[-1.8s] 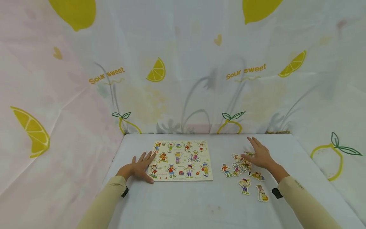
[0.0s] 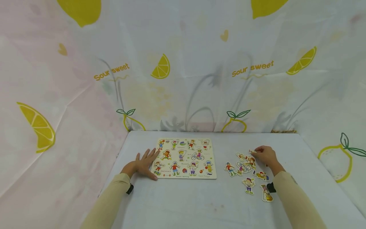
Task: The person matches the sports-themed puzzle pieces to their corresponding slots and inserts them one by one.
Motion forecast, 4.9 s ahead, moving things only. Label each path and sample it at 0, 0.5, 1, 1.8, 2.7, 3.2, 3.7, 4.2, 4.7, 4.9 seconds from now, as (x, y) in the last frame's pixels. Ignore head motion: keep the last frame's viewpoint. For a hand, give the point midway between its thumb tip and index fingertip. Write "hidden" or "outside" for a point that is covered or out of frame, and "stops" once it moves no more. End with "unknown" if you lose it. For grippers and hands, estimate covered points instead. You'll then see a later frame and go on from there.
small puzzle piece of a child in green: (253, 152) (253, 152) (249, 147) (238, 146) (221, 144) (209, 143) (192, 142) (182, 143) (174, 145) (174, 145)
right hand: (252, 154) (252, 154) (245, 147) (234, 145) (217, 144) (203, 142) (188, 141) (176, 143) (169, 145) (169, 145)

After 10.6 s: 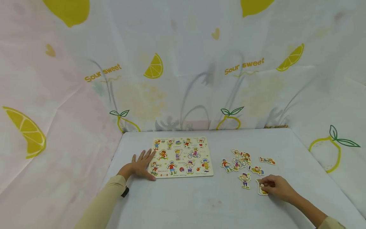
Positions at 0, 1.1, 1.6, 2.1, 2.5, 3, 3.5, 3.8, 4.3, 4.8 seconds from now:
puzzle piece of a blond child: (262, 188) (232, 149) (220, 144) (211, 147) (205, 147) (194, 151) (181, 152) (177, 154) stops
right hand: (258, 188) (228, 150) (219, 144) (211, 149) (204, 150) (191, 153) (179, 153) (176, 156) stops

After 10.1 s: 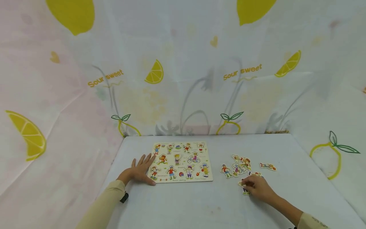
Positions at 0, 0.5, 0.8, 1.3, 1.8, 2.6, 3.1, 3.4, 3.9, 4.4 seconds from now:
puzzle piece of a boy with purple cap and shorts: (244, 186) (233, 169) (229, 164) (222, 163) (212, 162) (200, 160) (193, 165) (190, 170) stops
right hand: (240, 187) (228, 170) (224, 163) (217, 162) (207, 161) (194, 159) (190, 164) (187, 171) (185, 172) (184, 172)

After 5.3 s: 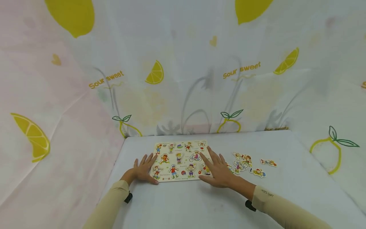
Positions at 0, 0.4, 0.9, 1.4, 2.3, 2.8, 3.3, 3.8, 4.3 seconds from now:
puzzle piece of a child in blue with an orange ball: (269, 163) (269, 163) (269, 163) (269, 163) (269, 163) (268, 162) (268, 162) (268, 162) (260, 153)
right hand: (196, 166) (202, 171) (207, 167) (211, 169) (239, 164) (251, 160) (263, 161) (265, 163) (256, 153)

